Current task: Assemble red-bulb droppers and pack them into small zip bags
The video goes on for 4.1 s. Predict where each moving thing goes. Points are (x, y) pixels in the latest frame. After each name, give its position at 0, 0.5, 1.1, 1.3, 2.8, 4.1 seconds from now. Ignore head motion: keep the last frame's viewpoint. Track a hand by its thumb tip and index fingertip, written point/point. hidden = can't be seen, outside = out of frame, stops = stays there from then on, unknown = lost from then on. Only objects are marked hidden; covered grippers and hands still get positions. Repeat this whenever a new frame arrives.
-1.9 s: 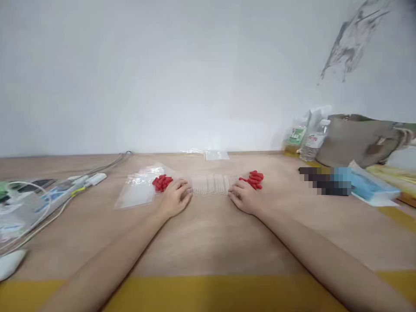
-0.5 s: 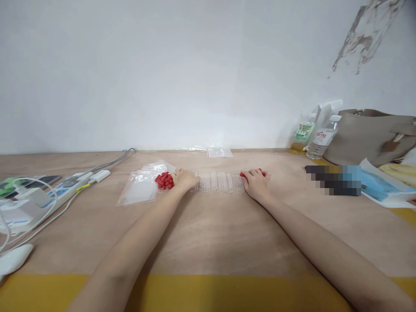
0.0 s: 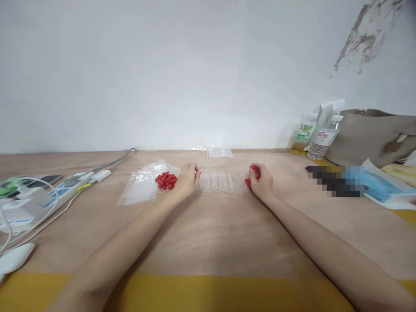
red rubber bulb: (254, 170) (224, 184) (220, 193) (220, 193) (223, 198) (224, 197)
clear glass dropper tube: (197, 176) (207, 187) (209, 193) (209, 193) (211, 198) (213, 197)
left hand: (199, 172)/(199, 171) (200, 191)/(208, 188) (205, 196)/(210, 192) (204, 195)/(210, 192) (205, 200)/(213, 197) (209, 199)/(211, 197)
right hand: (252, 171)/(251, 165) (225, 188)/(221, 184) (221, 195)/(215, 194) (221, 195)/(214, 193) (220, 199)/(218, 201) (220, 200)/(218, 200)

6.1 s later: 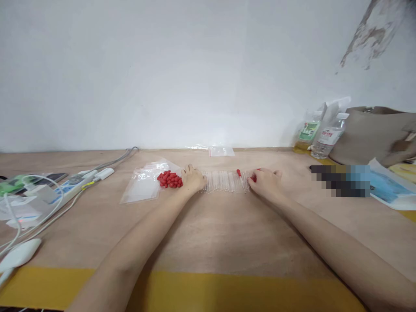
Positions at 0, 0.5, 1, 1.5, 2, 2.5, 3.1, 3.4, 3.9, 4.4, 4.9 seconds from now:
red rubber bulb: hidden (258, 175) (231, 185) (223, 192) (225, 194) (224, 196) (230, 195) (229, 197) (226, 197) (245, 164) (235, 172)
clear glass dropper tube: hidden (202, 178) (212, 189) (212, 193) (214, 193) (215, 196) (218, 195) (217, 197) (216, 198) (240, 178) (238, 182)
left hand: (205, 175)/(198, 175) (204, 172)/(199, 175) (206, 195)/(210, 189) (208, 196)/(212, 193) (210, 197)/(217, 192) (211, 200)/(218, 195) (213, 200)/(217, 194) (213, 200)/(215, 198) (214, 200)/(216, 198) (212, 196)/(212, 187) (210, 196)/(209, 193)
right hand: (252, 178)/(255, 181) (253, 174)/(254, 178) (229, 188)/(229, 182) (222, 196)/(220, 195) (223, 196)/(219, 195) (224, 198)/(219, 198) (225, 199)/(224, 197) (225, 200)/(225, 202) (222, 200)/(220, 200) (242, 159)/(239, 159) (240, 168)/(239, 167)

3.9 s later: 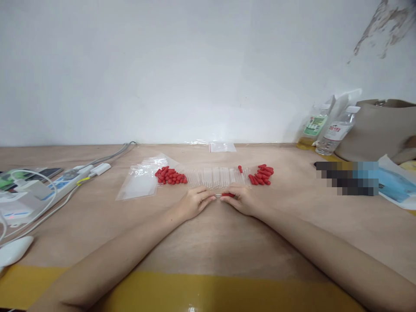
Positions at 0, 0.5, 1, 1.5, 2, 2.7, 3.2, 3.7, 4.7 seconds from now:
red rubber bulb: (227, 195) (247, 160) (236, 169) stops
clear glass dropper tube: (216, 196) (242, 174) (239, 179) stops
red rubber bulb: hidden hidden hidden hidden (257, 172) (249, 166) (229, 185) (228, 187) (230, 191)
clear glass dropper tube: hidden hidden hidden hidden (207, 178) (208, 179) (216, 186) (217, 187) (217, 191)
left hand: (214, 198)/(216, 195) (211, 193)/(212, 184) (210, 193)/(209, 190) (207, 173)/(203, 172) (206, 173)/(201, 174) (206, 183)/(210, 181) (208, 188)/(214, 185) (207, 190)/(217, 187) (213, 192)/(214, 192)
right hand: (222, 198)/(220, 198) (243, 155)/(240, 155) (241, 164)/(240, 163) (249, 174)/(251, 176) (250, 171)/(253, 173) (249, 165)/(249, 164) (230, 188)/(224, 187) (229, 190)/(223, 189) (226, 193)/(226, 193)

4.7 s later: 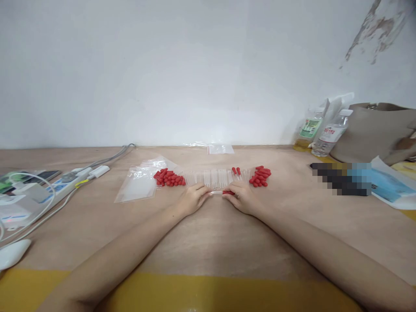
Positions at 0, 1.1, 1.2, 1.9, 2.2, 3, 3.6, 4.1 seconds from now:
red rubber bulb: (228, 192) (246, 160) (249, 155) (242, 171) stops
clear glass dropper tube: (215, 192) (235, 174) (242, 169) (244, 180) stops
red rubber bulb: hidden hidden hidden hidden (256, 177) (240, 174) (226, 189) (224, 190)
clear glass dropper tube: hidden hidden hidden hidden hidden (208, 168) (213, 188) (212, 190)
left hand: (211, 194)/(212, 193) (208, 189)/(208, 178) (207, 188)/(207, 180) (207, 187)/(205, 182) (208, 177)/(204, 176) (207, 169)/(204, 172) (206, 190)/(208, 189) (209, 192)/(212, 190)
right hand: (224, 194)/(224, 195) (243, 158)/(239, 155) (247, 154)/(245, 150) (247, 174)/(249, 176) (251, 181)/(252, 183) (234, 176)/(238, 174) (226, 190)/(222, 189) (224, 192)/(219, 191)

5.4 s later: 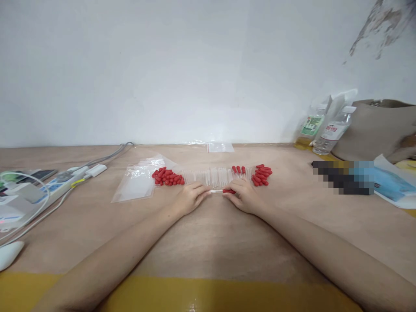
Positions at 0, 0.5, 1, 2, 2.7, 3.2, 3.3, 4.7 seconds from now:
red rubber bulb: (228, 192) (227, 194) (234, 178) (239, 165) stops
clear glass dropper tube: (216, 192) (215, 194) (220, 185) (243, 177) (243, 177) hidden hidden hidden
red rubber bulb: hidden hidden hidden hidden hidden (230, 181) (226, 190) (225, 196)
clear glass dropper tube: hidden hidden hidden hidden (209, 177) (210, 177) (211, 184) (213, 195)
left hand: (210, 193)/(212, 190) (211, 196)/(214, 194) (211, 193)/(213, 184) (201, 186)/(203, 186) (209, 175)/(201, 175) (206, 181)/(205, 181) (205, 188)/(206, 186) (208, 196)/(211, 198)
right hand: (225, 193)/(224, 193) (223, 197)/(221, 197) (226, 180)/(227, 177) (251, 172)/(258, 175) (255, 170)/(258, 173) (227, 184)/(225, 180) (224, 191)/(221, 190) (220, 199)/(219, 200)

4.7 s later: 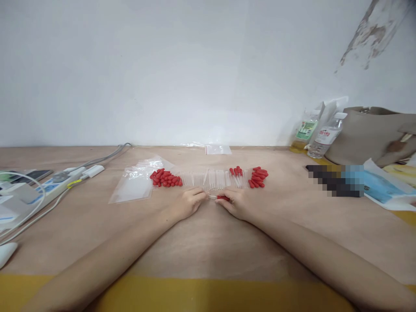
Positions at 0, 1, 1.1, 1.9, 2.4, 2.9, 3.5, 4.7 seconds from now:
red rubber bulb: (223, 198) (234, 177) (240, 161) (238, 169) stops
clear glass dropper tube: (211, 197) (217, 183) (230, 177) (242, 181) (242, 181) (242, 181) hidden hidden
red rubber bulb: hidden hidden hidden hidden (255, 173) (249, 165) (221, 187) (224, 191)
clear glass dropper tube: hidden hidden hidden hidden (207, 178) (207, 174) (208, 187) (212, 192)
left hand: (205, 198)/(209, 200) (207, 194)/(208, 182) (204, 191)/(205, 180) (202, 179)/(198, 177) (209, 174)/(202, 173) (203, 176)/(202, 177) (201, 189)/(204, 188) (205, 193)/(209, 190)
right hand: (217, 200)/(216, 201) (224, 177)/(226, 172) (234, 163)/(236, 163) (248, 171)/(252, 171) (257, 177)/(257, 179) (251, 167)/(249, 164) (220, 189)/(216, 187) (221, 194)/(218, 191)

